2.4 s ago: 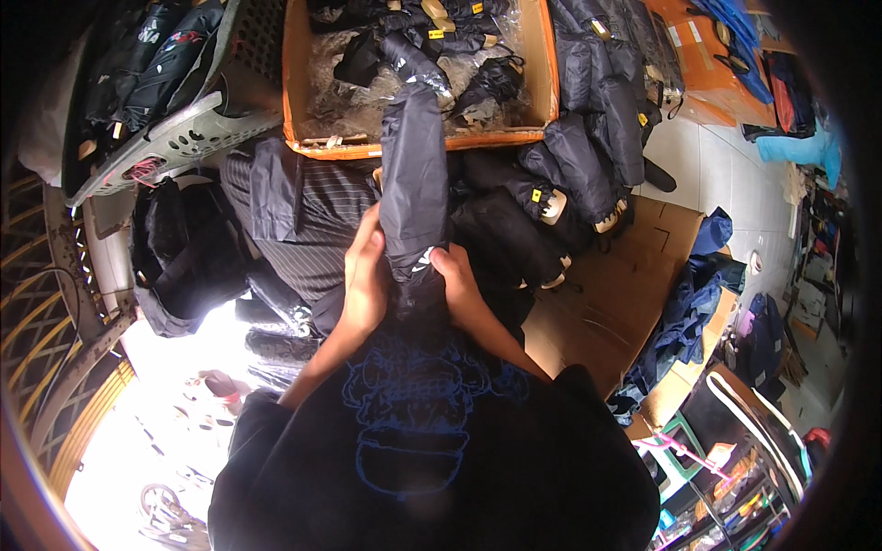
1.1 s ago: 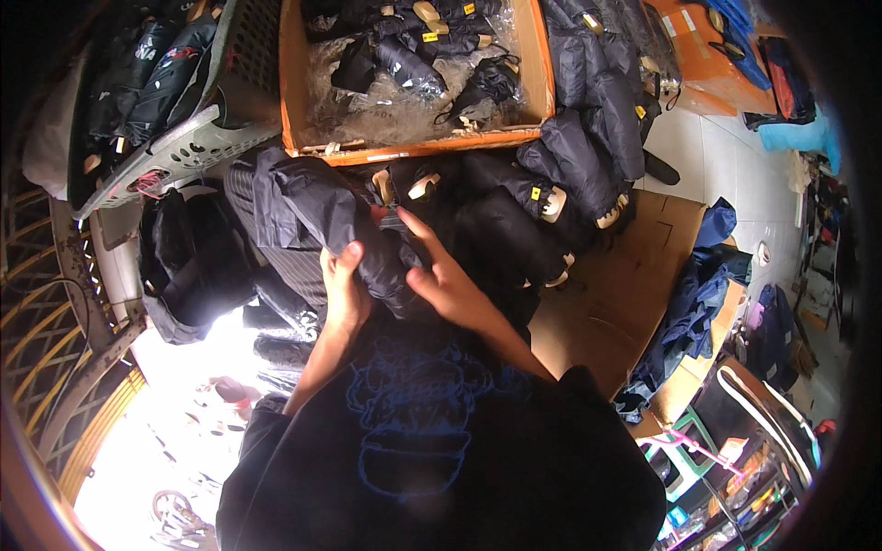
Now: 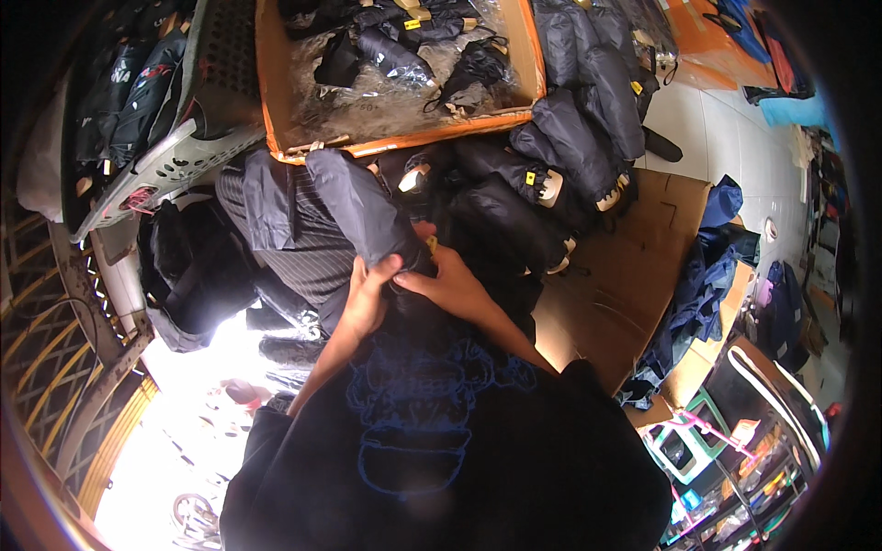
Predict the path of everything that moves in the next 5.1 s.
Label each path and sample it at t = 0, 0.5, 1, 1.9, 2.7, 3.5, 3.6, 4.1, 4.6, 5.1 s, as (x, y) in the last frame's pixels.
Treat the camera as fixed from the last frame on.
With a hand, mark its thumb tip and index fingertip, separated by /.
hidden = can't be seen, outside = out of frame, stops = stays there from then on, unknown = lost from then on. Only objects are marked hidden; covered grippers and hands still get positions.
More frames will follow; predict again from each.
folded black umbrella in dark sleeve with yellow tag: (375, 223) (366, 205) (395, 178) (404, 170) (411, 163) (362, 181) (361, 184) (328, 167) (341, 153) (365, 153)
left hand: (396, 257)/(411, 228) (393, 227)/(383, 200) (396, 240)/(389, 226) (394, 237)/(391, 228) (384, 228)/(382, 223) (426, 227)/(416, 185) (423, 232)/(414, 185) (316, 195)/(325, 155) (372, 187)/(370, 141) (409, 205)/(400, 169)
right hand: (396, 283)/(394, 246) (383, 264)/(394, 209) (390, 242)/(408, 206) (403, 237)/(415, 204) (408, 240)/(422, 198) (386, 258)/(400, 191) (383, 259)/(400, 195) (377, 242)/(411, 182) (384, 242)/(388, 189) (384, 230)/(405, 173)

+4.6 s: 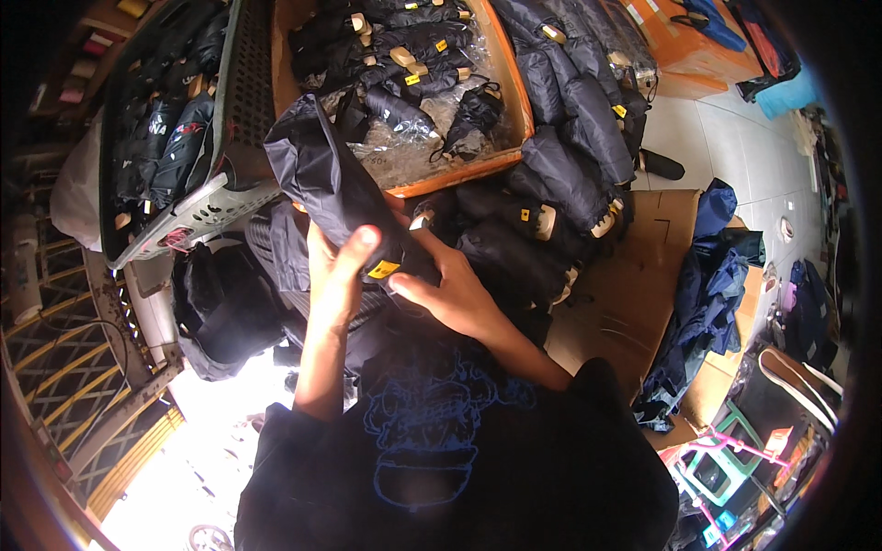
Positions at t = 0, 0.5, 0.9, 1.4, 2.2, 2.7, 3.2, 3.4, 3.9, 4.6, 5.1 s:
folded black umbrella in dark sleeve with yellow tag: (347, 204) (370, 203) (364, 191) (373, 205) (387, 234) (361, 237) (355, 219) (366, 191) (396, 233) (371, 199) (380, 211)
left hand: (370, 230)/(371, 192) (406, 245)/(401, 215) (386, 232)/(375, 194) (430, 258)/(415, 216) (450, 270)/(445, 228) (312, 218)/(332, 172) (269, 201)/(313, 140) (400, 228)/(397, 179) (472, 281)/(458, 236) (372, 203)/(404, 185) (398, 212)/(404, 201)
right hand: (388, 279)/(392, 234) (390, 269)/(408, 219) (399, 283)/(408, 238) (477, 252)/(444, 226) (506, 272)/(479, 228) (404, 271)/(417, 236) (398, 268)/(409, 214) (418, 253)/(435, 196) (506, 247)/(473, 199) (416, 266)/(434, 215) (424, 265)/(450, 250)

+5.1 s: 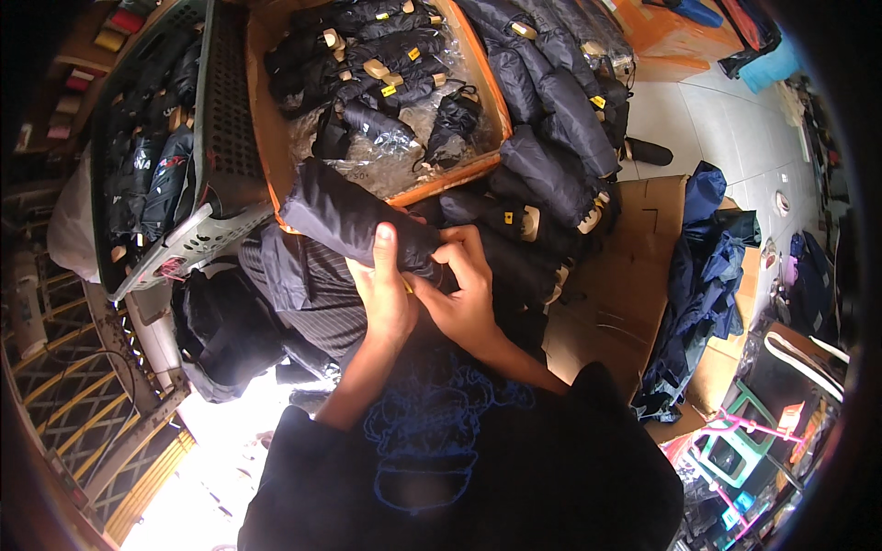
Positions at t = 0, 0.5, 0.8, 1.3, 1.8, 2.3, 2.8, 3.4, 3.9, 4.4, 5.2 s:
folded black umbrella in dark sleeve with yellow tag: (361, 227) (360, 217) (366, 216) (377, 217) (504, 230) stops
folded black umbrella with wooden handle: (329, 135) (329, 135) (329, 135) (329, 135) (329, 135) (329, 135) (329, 135) (335, 147) (332, 155) (350, 92) (440, 257)
dark grey fabric umbrella sleeve: (285, 273) (285, 273) (285, 273) (285, 273) (285, 273) (285, 273) (283, 248) (275, 254) (274, 257) (279, 256) (361, 239)
left hand: (378, 227)/(384, 215) (357, 226)/(380, 206) (366, 234)/(392, 211) (377, 225)/(374, 196) (370, 246)/(364, 226) (379, 258)/(362, 234) (305, 267)/(278, 252) (283, 278)/(277, 269) (280, 278)/(272, 269) (263, 270)/(270, 265) (347, 261)/(354, 268)
right hand: (410, 277)/(434, 259) (409, 275)/(427, 226) (411, 267)/(413, 225) (402, 277)/(416, 219) (524, 266)/(535, 212) (443, 245)/(449, 201) (374, 126)/(373, 120) (344, 147)/(332, 146) (340, 148)/(323, 142) (335, 82)/(339, 75) (480, 231)/(410, 244)

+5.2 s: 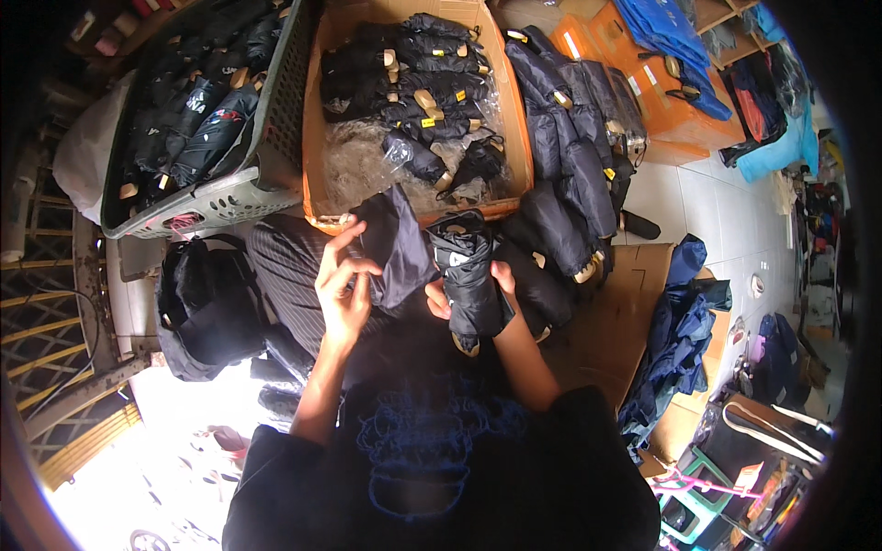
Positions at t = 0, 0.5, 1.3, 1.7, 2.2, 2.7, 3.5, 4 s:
folded black umbrella with wooden handle: (466, 275) (446, 287) (477, 304) (469, 298) (473, 300) (460, 294) (468, 274) (468, 281)
dark grey fabric umbrella sleeve: (394, 245) (387, 252) (385, 200) (415, 214) (415, 222) (423, 222) (418, 214) (416, 217)
left hand: (369, 265)/(376, 272) (352, 259)/(362, 250) (380, 238)/(382, 224) (404, 252)/(405, 238) (410, 256)/(409, 243) (417, 268)/(419, 250) (412, 264)/(408, 252) (420, 279)/(419, 267)
right hand: (501, 262)/(436, 261) (460, 313)/(423, 265) (499, 318)/(453, 269) (468, 296)/(434, 267) (479, 300)/(440, 273) (449, 320)/(445, 268) (455, 305)/(466, 243) (451, 312)/(459, 251)

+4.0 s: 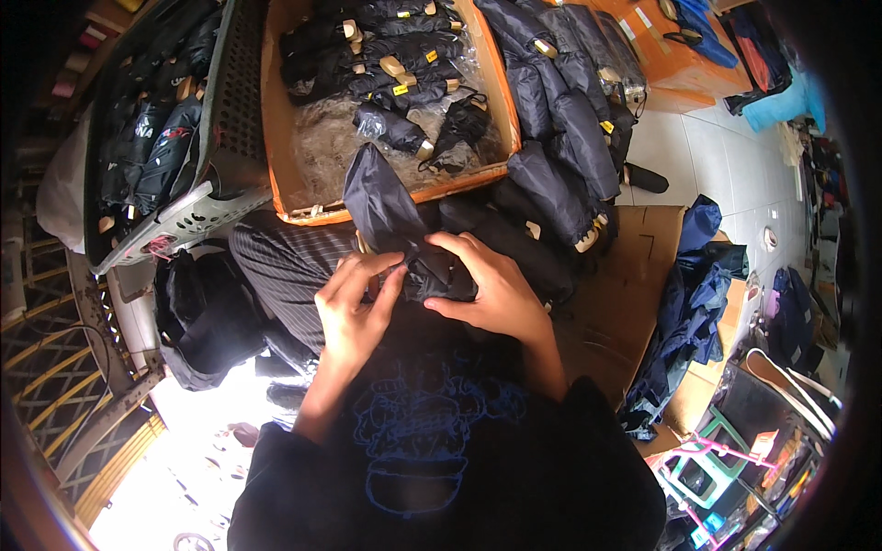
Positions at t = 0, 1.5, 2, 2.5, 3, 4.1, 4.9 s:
folded black umbrella with wooden handle: (441, 275) (440, 287) (439, 282) (430, 287) (397, 316) (395, 320) (414, 330)
dark grey fabric umbrella sleeve: (382, 204) (382, 224) (395, 230) (380, 249) (351, 287) (365, 288) (392, 290)
left hand: (396, 270)/(393, 258) (364, 260)/(360, 247) (391, 270)/(387, 257) (379, 299)/(382, 288) (352, 313)/(357, 303) (352, 314)/(358, 302) (372, 317)/(371, 292)
right hand: (434, 302)/(435, 235) (442, 325)/(435, 239) (436, 315)/(437, 238) (420, 318)/(422, 248) (384, 326)/(381, 291) (386, 326)/(394, 290) (414, 304)/(407, 273)

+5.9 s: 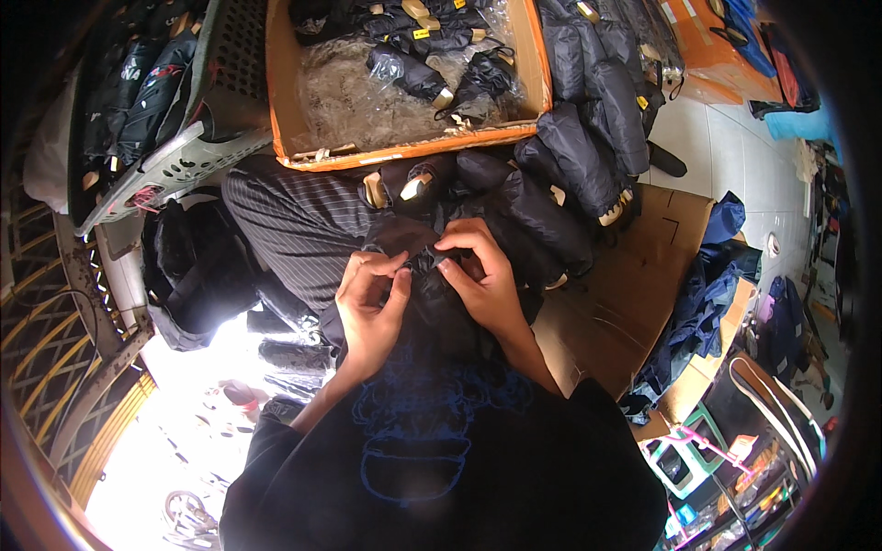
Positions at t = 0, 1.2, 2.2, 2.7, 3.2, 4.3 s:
dark grey fabric umbrella sleeve: (407, 236) (416, 229) (424, 185) (400, 177) (377, 194) (385, 216)
left hand: (404, 274)/(404, 258) (403, 269)/(401, 266) (391, 262)/(387, 255) (384, 253)/(386, 225) (406, 270)/(392, 249) (395, 285)/(396, 283)
right hand: (443, 266)/(438, 247) (442, 270)/(441, 239) (420, 254)/(443, 224) (423, 269)/(432, 237) (413, 280)/(425, 243) (421, 277)/(436, 249)

